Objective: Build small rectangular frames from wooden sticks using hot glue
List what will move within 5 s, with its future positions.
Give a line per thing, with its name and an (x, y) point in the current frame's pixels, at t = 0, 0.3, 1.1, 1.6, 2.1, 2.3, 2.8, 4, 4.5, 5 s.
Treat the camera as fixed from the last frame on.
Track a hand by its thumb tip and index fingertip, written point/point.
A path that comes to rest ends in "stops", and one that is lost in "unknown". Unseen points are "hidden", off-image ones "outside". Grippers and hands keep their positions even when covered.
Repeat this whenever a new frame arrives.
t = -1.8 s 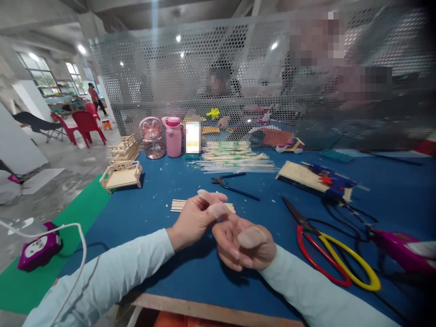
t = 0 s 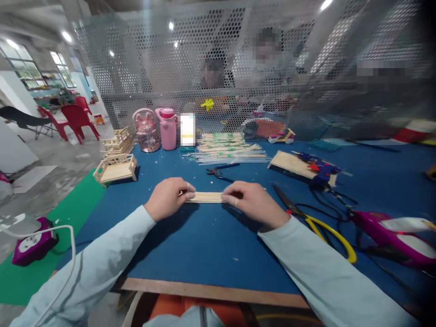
blue-handled cutting pliers: (221, 173) (221, 173) (221, 173) (229, 147) (219, 153) (210, 157) (249, 162) (274, 169) (260, 168) (223, 187)
thin wooden stick: hidden hidden hidden hidden (181, 168) (186, 163) (196, 170) (224, 182) (215, 190) (201, 177)
left hand: (232, 194)/(234, 185) (213, 203)/(214, 206) (214, 203)/(215, 205) (216, 196)/(218, 200) (220, 177)/(218, 180) (223, 176)/(222, 182) (229, 179)/(227, 186) (228, 193)/(233, 191) (236, 202)/(241, 198) (228, 187)/(230, 187)
right hand: (249, 194)/(246, 193) (255, 204)/(254, 205) (295, 191)/(292, 191) (279, 157)/(277, 168) (270, 158)/(268, 177) (255, 172)/(257, 183) (262, 195)/(252, 170) (277, 169)/(287, 171) (256, 179)/(263, 177) (265, 204)/(245, 191)

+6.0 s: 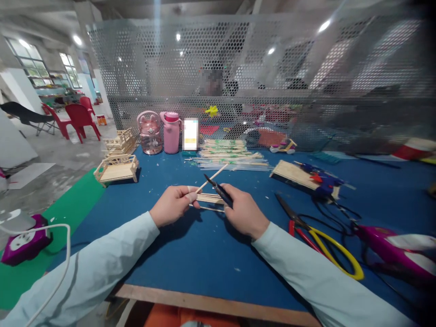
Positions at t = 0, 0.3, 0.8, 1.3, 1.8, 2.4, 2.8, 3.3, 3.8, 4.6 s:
blue-handled cutting pliers: (219, 190) (222, 186) (232, 192) (233, 185) (237, 178) (249, 173) (246, 175) (249, 173) (256, 171) (247, 168)
thin wooden stick: (206, 183) (204, 180) (197, 178) (190, 176) (197, 194) (212, 207) (209, 222) (209, 223) (206, 221) (199, 191)
thin wooden stick: (206, 208) (206, 208) (208, 207) (199, 174) (197, 177) (223, 192) (217, 209) (218, 209) (219, 208) (209, 183)
left hand: (232, 195)/(236, 197) (225, 190)/(232, 190) (220, 206)/(219, 207) (217, 188)/(220, 188) (236, 198)/(232, 203) (247, 215)/(254, 219) (250, 219)/(254, 225) (248, 218)/(257, 223) (249, 212)/(256, 223) (232, 194)/(236, 202)
right hand: (257, 204)/(246, 191) (260, 203)/(249, 191) (279, 205)/(272, 194) (277, 202)/(273, 178) (266, 194)/(263, 178) (252, 188)/(258, 182) (248, 193)/(256, 184) (247, 192)/(256, 182) (250, 192)/(259, 182) (259, 190)/(257, 180)

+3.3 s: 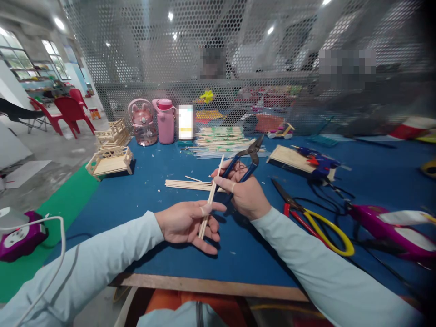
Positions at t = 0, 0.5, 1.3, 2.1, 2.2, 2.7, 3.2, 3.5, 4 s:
blue-handled cutting pliers: (245, 160) (254, 157) (243, 154) (216, 187) (216, 187) (215, 187) (215, 187) (210, 183) (233, 163)
thin wooden stick: (206, 212) (202, 210) (195, 181) (195, 183) (195, 184) (196, 184) (196, 185) (192, 182) (195, 181)
thin wooden stick: (212, 197) (211, 196) (202, 172) (202, 177) (203, 177) (202, 176) (203, 177) (199, 175) (197, 181)
left hand: (245, 205)/(254, 209) (245, 199)/(252, 209) (228, 182)/(233, 190) (227, 183)/(231, 191) (228, 183)/(232, 192) (227, 184)/(231, 193) (227, 185)/(232, 193) (225, 182)/(230, 191) (231, 179)/(234, 189)
right hand: (243, 179)/(252, 169) (246, 179)/(255, 168) (255, 176)/(253, 166) (260, 204)/(236, 188) (259, 204)/(235, 189) (259, 205)/(236, 194) (259, 205)/(237, 195) (253, 196)/(237, 180) (264, 190)/(246, 171)

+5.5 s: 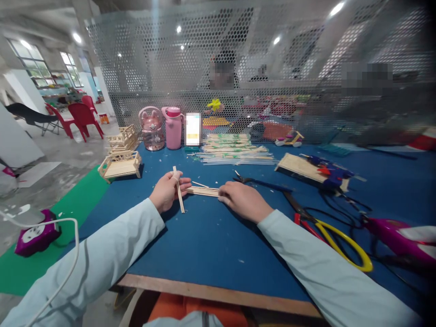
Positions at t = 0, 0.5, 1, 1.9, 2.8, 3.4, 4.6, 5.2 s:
thin wooden stick: (178, 190) (177, 188) (174, 178) (184, 183) (182, 175) (188, 181) (185, 178) (205, 185)
thin wooden stick: (180, 190) (179, 188) (176, 178) (186, 183) (184, 174) (190, 180) (187, 177) (207, 185)
long thin wooden stick: hidden (200, 198) (200, 196) (213, 219) (213, 180) (228, 193) (233, 191) (233, 181)
left hand: (210, 173)/(213, 175) (209, 172)/(211, 174) (199, 162)/(200, 162) (212, 168)/(214, 170) (223, 179)/(226, 181) (227, 187)/(228, 189) (223, 185)/(226, 186) (245, 198)/(241, 205)
right hand: (251, 197)/(251, 199) (246, 196)/(246, 202) (236, 200)/(239, 208) (220, 197)/(222, 205) (240, 184)/(235, 185) (247, 198)/(240, 197) (248, 194)/(242, 193) (252, 183)/(244, 179)

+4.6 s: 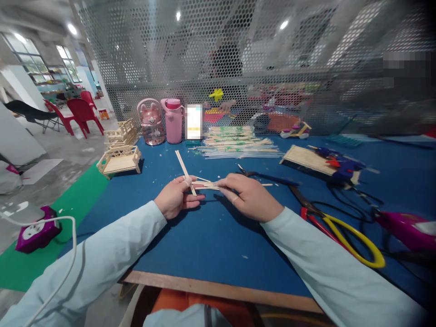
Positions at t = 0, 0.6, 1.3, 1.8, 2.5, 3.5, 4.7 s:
thin wooden stick: (185, 174) (205, 180) (219, 188) (209, 202) (211, 204) (204, 203) (187, 198)
thin wooden stick: (187, 173) (207, 180) (221, 189) (210, 203) (211, 208) (205, 207) (215, 216)
long thin wooden stick: (235, 186) (235, 176) (239, 173) (238, 180) (235, 186) (229, 210) (237, 199)
left hand: (224, 180)/(227, 181) (247, 193)/(243, 200) (248, 202)/(247, 206) (226, 201)/(227, 201) (225, 198)/(224, 196) (221, 200)/(222, 203) (219, 206)/(224, 194)
right hand: (250, 189)/(244, 188) (255, 177)/(246, 173) (255, 179)/(257, 180) (256, 178)/(253, 181) (249, 192)/(249, 186) (252, 211)/(248, 213) (256, 199)/(251, 204)

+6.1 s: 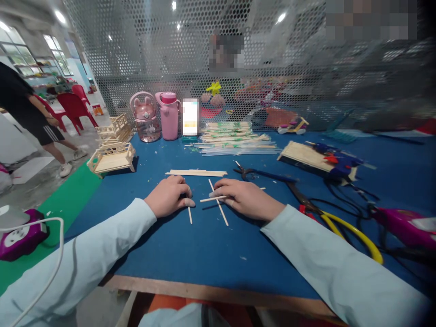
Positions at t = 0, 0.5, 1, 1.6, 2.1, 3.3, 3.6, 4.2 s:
thin wooden stick: (189, 204) (188, 204) (188, 204) (188, 202) (188, 201) (186, 193) stops
long thin wooden stick: (231, 194) (231, 195) (232, 194) (233, 202) (228, 223) stops
left hand: (226, 204)/(221, 199) (225, 204)/(221, 200) (225, 205)/(222, 200) (226, 203)/(222, 197) (218, 208)/(223, 207) (226, 229)/(222, 228) stops
right hand: (253, 198)/(241, 198) (251, 198)/(242, 198) (251, 197)/(241, 197) (255, 202)/(249, 191) (261, 220)/(255, 225) (262, 227)/(257, 224) (261, 218)/(263, 225) (267, 227)/(266, 223)

